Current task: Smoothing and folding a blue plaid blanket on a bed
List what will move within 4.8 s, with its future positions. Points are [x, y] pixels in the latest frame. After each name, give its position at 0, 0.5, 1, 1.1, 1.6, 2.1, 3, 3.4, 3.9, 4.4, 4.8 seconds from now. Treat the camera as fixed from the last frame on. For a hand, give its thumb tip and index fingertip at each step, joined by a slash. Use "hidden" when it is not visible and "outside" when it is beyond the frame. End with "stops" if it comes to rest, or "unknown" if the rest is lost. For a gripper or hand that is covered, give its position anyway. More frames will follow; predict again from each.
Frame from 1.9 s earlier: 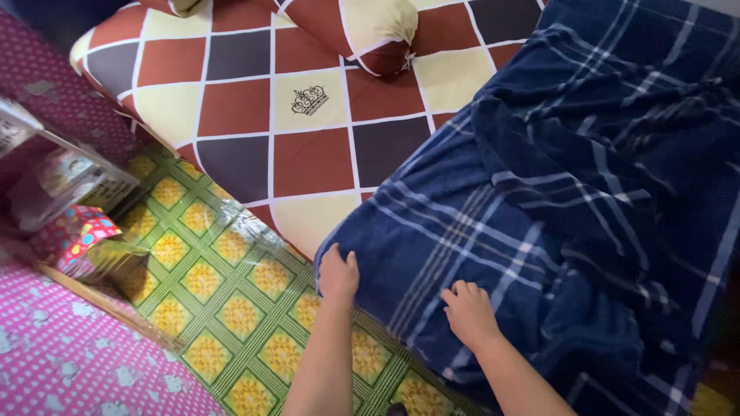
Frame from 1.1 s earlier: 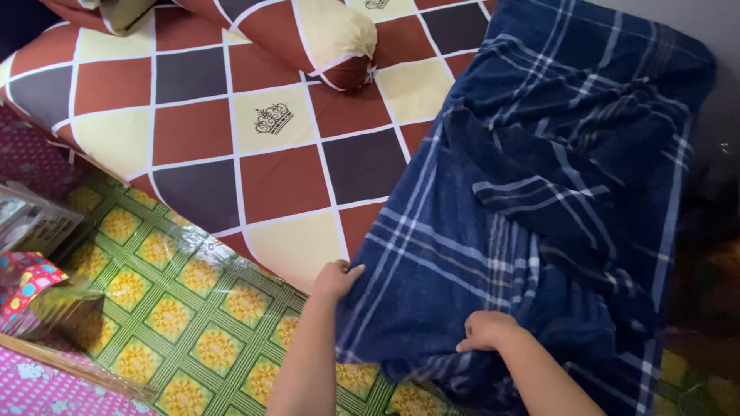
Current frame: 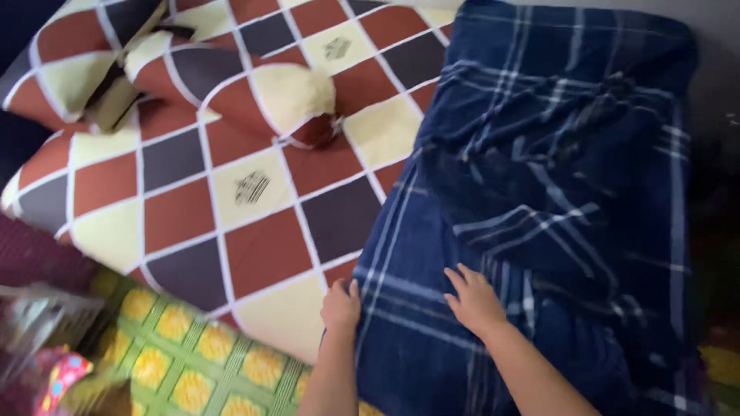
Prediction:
blue plaid blanket: [538, 214] [539, 189] [547, 194] [542, 189] [547, 178] [555, 180] [557, 185] [551, 189] [546, 186] [532, 193] [539, 211]
left hand: [355, 282]/[345, 284] [377, 208]/[377, 218] [388, 155]/[392, 162] [383, 157]/[382, 170] [396, 121]/[399, 132] [415, 142]/[407, 146] [416, 78]/[413, 84] [437, 104]/[429, 94] [390, 228]/[376, 228] [352, 288]/[347, 296] [332, 337]/[327, 347]
right hand: [448, 295]/[446, 269] [538, 188]/[582, 176] [480, 224]/[502, 201] [480, 222]/[503, 204] [481, 222]/[504, 202] [454, 154]/[459, 135] [431, 122]/[441, 100] [432, 131]/[443, 113] [423, 246]/[430, 211] [435, 333]/[442, 294] [429, 390]/[436, 343]

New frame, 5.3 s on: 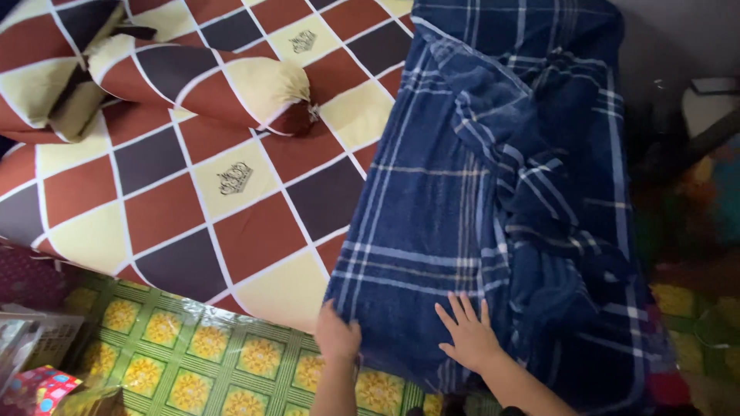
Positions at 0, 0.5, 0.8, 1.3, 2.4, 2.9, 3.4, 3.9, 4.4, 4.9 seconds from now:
blue plaid blanket: [497, 185] [508, 185] [506, 192] [493, 207] [507, 179] [507, 179] [507, 179] [515, 159] [535, 146] [522, 158]
left hand: [353, 320]/[330, 300] [322, 348]/[320, 346] [347, 311]/[344, 295] [441, 324]/[439, 289] [561, 347]/[538, 309] [583, 339]/[550, 308] [614, 323]/[579, 288] [568, 279]/[552, 271] [710, 342]/[664, 332] [590, 313]/[540, 340]
right hand: [440, 346]/[436, 306] [451, 373]/[444, 320] [463, 344]/[460, 303] [525, 356]/[525, 308] [708, 376]/[702, 319] [691, 321]/[670, 273] [666, 302]/[637, 263] [636, 288]/[602, 242] [594, 227]/[571, 230] [596, 263]/[580, 252]

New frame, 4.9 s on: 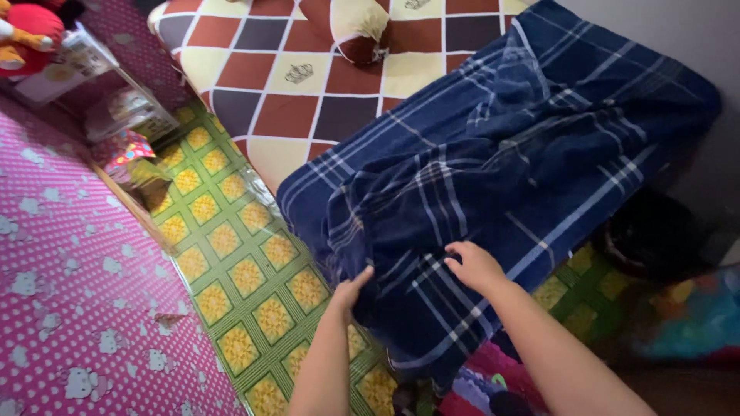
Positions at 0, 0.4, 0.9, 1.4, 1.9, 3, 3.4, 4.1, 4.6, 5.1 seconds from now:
blue plaid blanket: [486, 173] [479, 178] [497, 175] [495, 190] [492, 185] [465, 189] [468, 188] [474, 167] [470, 164] [477, 175]
left hand: [389, 266]/[367, 280] [346, 248]/[349, 259] [334, 250]/[340, 246] [364, 359]/[349, 366] [353, 237]/[343, 235] [287, 224]/[283, 226] [343, 221]/[316, 222] [347, 222]/[317, 224] [351, 228]/[322, 230] [326, 242]/[316, 233]
right hand: [447, 261]/[446, 249] [458, 263]/[461, 259] [437, 238]/[429, 225] [469, 301]/[463, 294] [412, 222]/[409, 204] [386, 145]/[390, 135] [375, 212]/[380, 194] [372, 205]/[380, 189] [373, 207]/[381, 191] [342, 238]/[358, 218]

